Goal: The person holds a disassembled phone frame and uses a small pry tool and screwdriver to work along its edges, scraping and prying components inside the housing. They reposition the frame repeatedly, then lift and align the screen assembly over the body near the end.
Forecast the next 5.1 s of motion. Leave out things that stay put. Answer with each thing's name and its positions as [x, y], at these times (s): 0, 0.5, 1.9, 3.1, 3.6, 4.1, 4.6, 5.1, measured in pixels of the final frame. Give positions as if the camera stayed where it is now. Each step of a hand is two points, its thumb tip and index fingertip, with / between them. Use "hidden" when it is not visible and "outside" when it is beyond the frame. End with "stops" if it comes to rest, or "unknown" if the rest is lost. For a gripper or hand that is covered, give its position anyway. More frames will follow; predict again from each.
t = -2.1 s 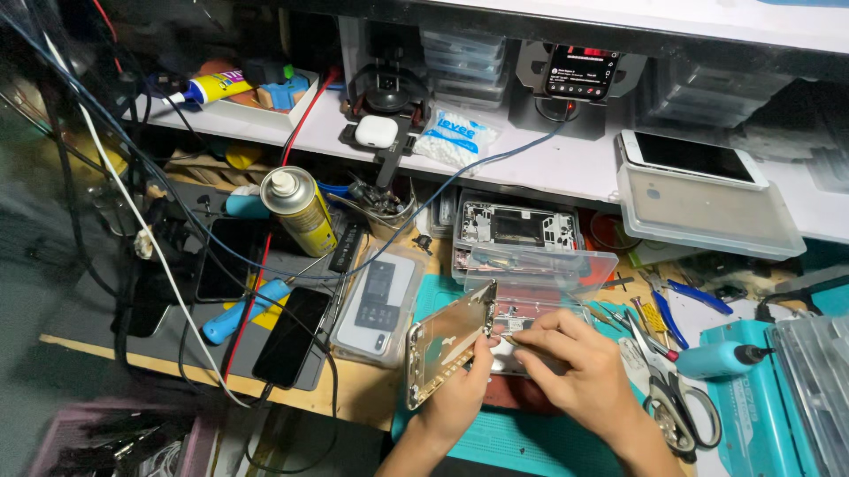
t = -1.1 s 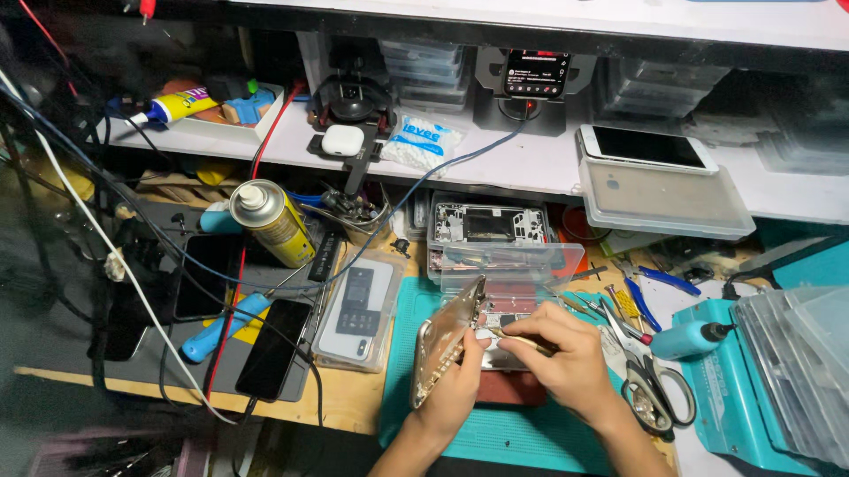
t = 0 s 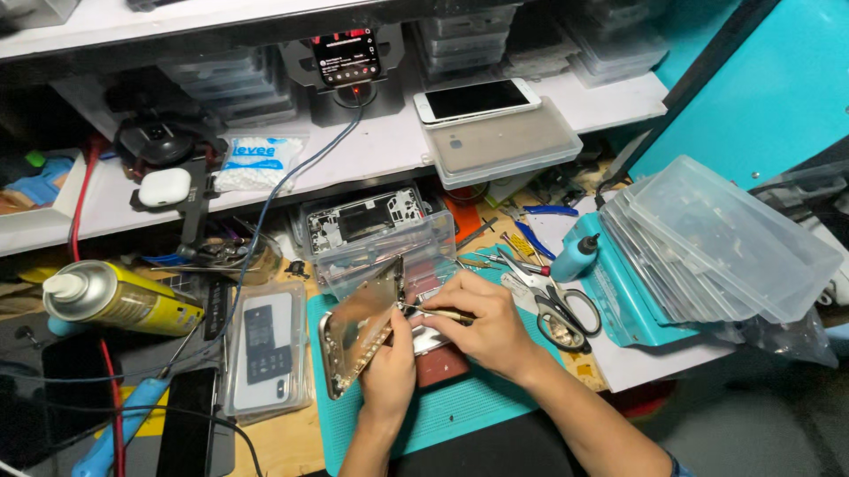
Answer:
gold phone housing frame: [361, 326] [352, 332] [317, 343] [339, 323] [340, 321] [341, 322] [356, 336] [386, 358]
small brass screwdriver: [443, 314] [439, 314] [458, 277] [454, 302] [455, 301] [457, 302] [452, 304] [446, 310]
left hand: [399, 315]/[408, 313] [393, 316]/[406, 311] [355, 319]/[373, 318] [389, 320]/[406, 302] [388, 319]/[406, 300] [389, 321]/[408, 303] [399, 323]/[418, 318] [396, 326]/[385, 292]
right hand: [428, 320]/[431, 306] [425, 318]/[427, 308] [444, 282]/[448, 274] [444, 314]/[435, 299] [444, 313]/[436, 299] [445, 313]/[437, 298] [443, 312]/[435, 299] [437, 316]/[431, 301]

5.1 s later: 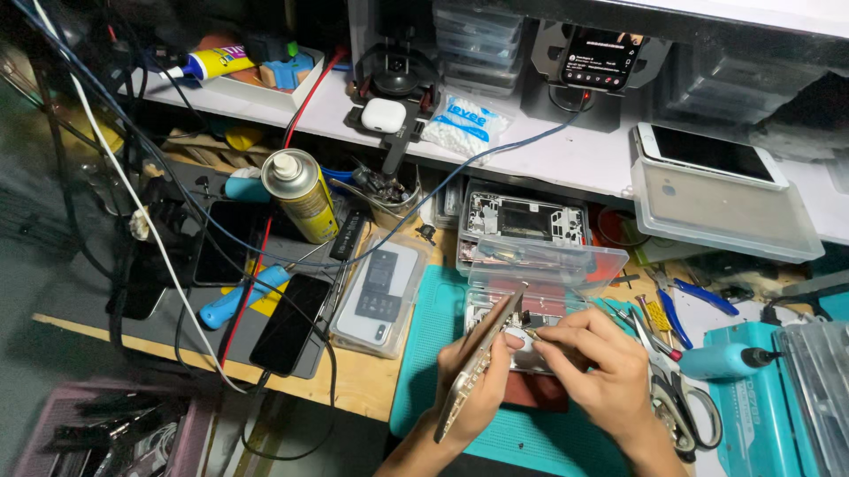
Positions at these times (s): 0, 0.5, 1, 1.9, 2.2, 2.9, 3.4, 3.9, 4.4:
gold phone housing frame: [479, 360] [485, 363] [479, 343] [494, 322] [443, 306] [424, 311] stops
small brass screwdriver: [557, 346] [557, 347] [555, 338] [593, 338] [632, 327] [596, 324] [602, 322] [608, 324] [594, 319]
left hand: [501, 336]/[505, 299] [501, 336]/[503, 295] [498, 322]/[502, 289] [522, 315]/[534, 321] [481, 304]/[497, 319] [466, 308]/[482, 318] stops
right hand: [544, 347]/[546, 330] [541, 346]/[545, 331] [533, 334]/[539, 323] [575, 333]/[578, 319] [618, 327]/[623, 313] [581, 322]/[584, 315] [590, 326]/[594, 319] [601, 332]/[605, 324] [585, 321]/[586, 314]

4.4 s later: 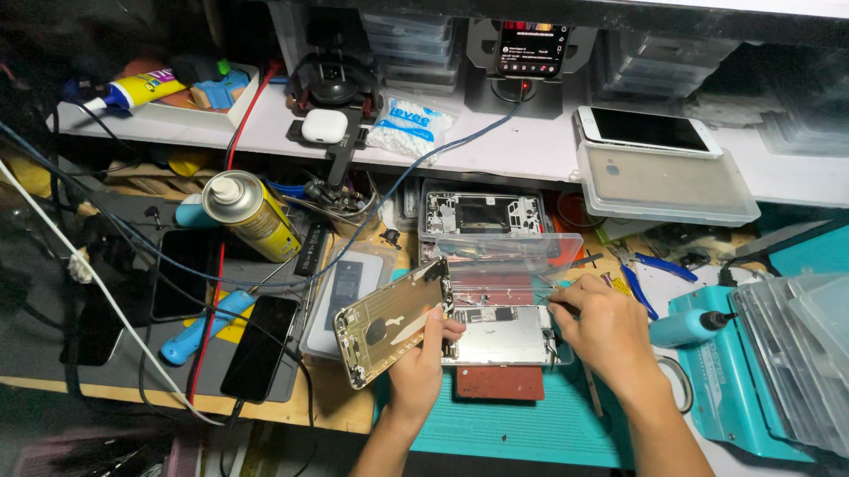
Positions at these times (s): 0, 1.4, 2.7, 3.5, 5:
gold phone housing frame: [393, 322] [416, 310] [425, 326] [447, 342] [428, 326]
small brass screwdriver: [562, 303] [532, 342] [527, 343] [523, 337] [512, 332]
left hand: [436, 313]/[452, 316] [459, 316]/[484, 310] [465, 323]/[485, 330] [466, 329]/[482, 327] [449, 322]/[470, 331]
right hand: [554, 307]/[555, 300] [521, 340]/[514, 323] [515, 341]/[511, 325] [508, 339]/[514, 326] [489, 333]/[495, 320]

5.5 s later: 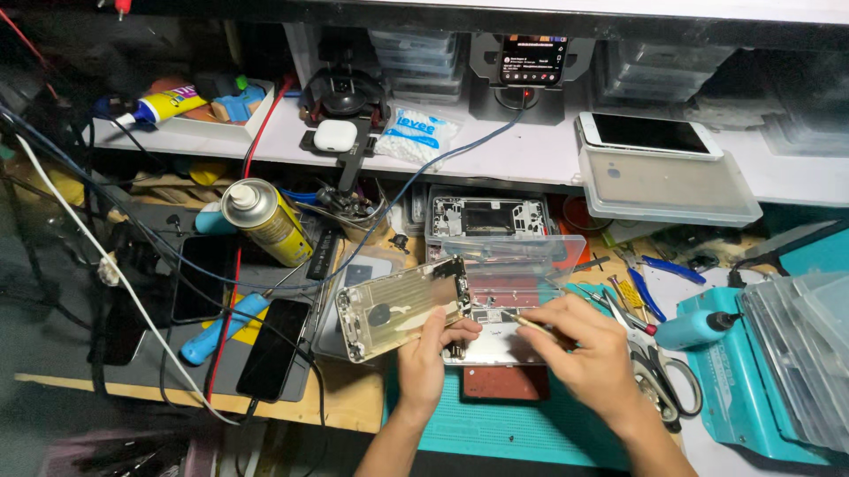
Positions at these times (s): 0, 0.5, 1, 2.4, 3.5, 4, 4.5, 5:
gold phone housing frame: [403, 309] [405, 307] [411, 309] [431, 313] [432, 313] stops
small brass screwdriver: [541, 330] [566, 322] [562, 324] [547, 336] stops
left hand: [437, 310]/[464, 315] [435, 314]/[464, 307] [442, 318]/[467, 310] [459, 334]/[479, 313] [476, 336]/[458, 286] [475, 338]/[460, 288] [475, 338]/[469, 298] [480, 343]/[484, 331]
right hand: [527, 332]/[528, 314] [553, 320]/[535, 309] [557, 325]/[539, 318] [530, 338]/[522, 323] [535, 342]/[526, 325] stops

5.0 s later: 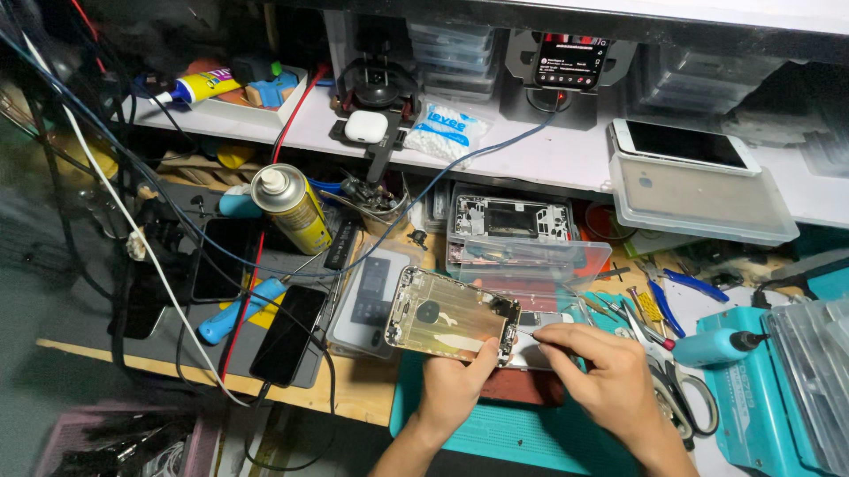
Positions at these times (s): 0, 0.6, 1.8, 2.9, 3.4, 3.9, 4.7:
gold phone housing frame: [452, 317] [457, 322] [479, 353] [506, 342] [505, 340] [412, 312] [386, 311]
small brass screwdriver: [564, 347] [562, 349] [556, 352] [575, 335] [574, 341] [618, 325] [626, 315]
left hand: [494, 345]/[499, 334] [497, 346]/[501, 340] [500, 346]/[500, 306] [518, 328]/[529, 289] [524, 331]/[527, 340] [454, 312]/[458, 305] [424, 308]/[437, 302]
right hand: [551, 350]/[546, 333] [548, 350]/[543, 333] [543, 347]/[538, 332] [552, 332]/[560, 322] [555, 337]/[566, 330] [603, 322]/[588, 308] [594, 316]/[586, 301]

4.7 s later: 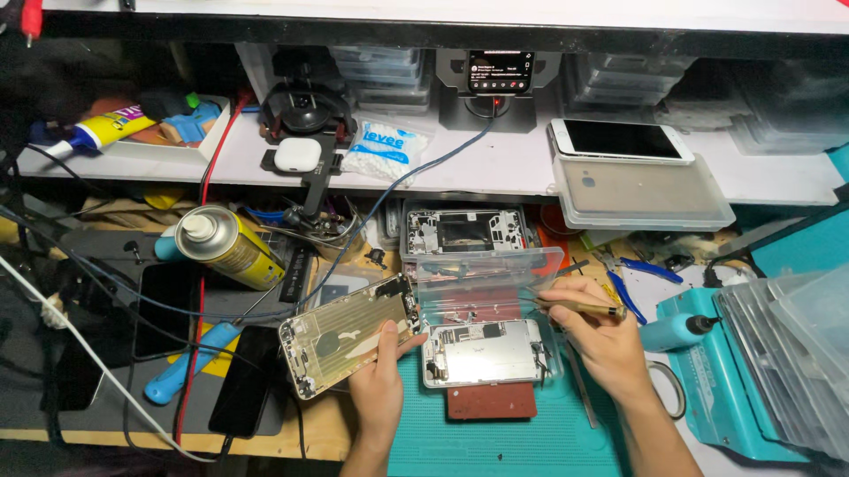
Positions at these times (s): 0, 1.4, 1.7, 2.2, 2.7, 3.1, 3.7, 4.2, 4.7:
gold phone housing frame: [349, 335] [361, 332] [365, 334] [376, 331] [395, 327] [388, 328] stops
small brass screwdriver: [586, 307] [511, 306] [518, 309] [545, 306] [567, 298] [551, 307] [554, 299] [546, 300] [552, 305]
left hand: [388, 327]/[402, 317] [398, 330]/[408, 321] [401, 330]/[412, 321] [412, 331]/[422, 321] [434, 331]/[438, 324] [427, 331]/[432, 322] stops
right hand: [556, 312]/[547, 297] [496, 313]/[496, 304] [504, 317]/[504, 306] [527, 317]/[524, 301] [558, 298]/[542, 298] [547, 305]/[535, 310] [541, 303]/[535, 305] [540, 303]/[531, 309] [538, 318]/[537, 315]

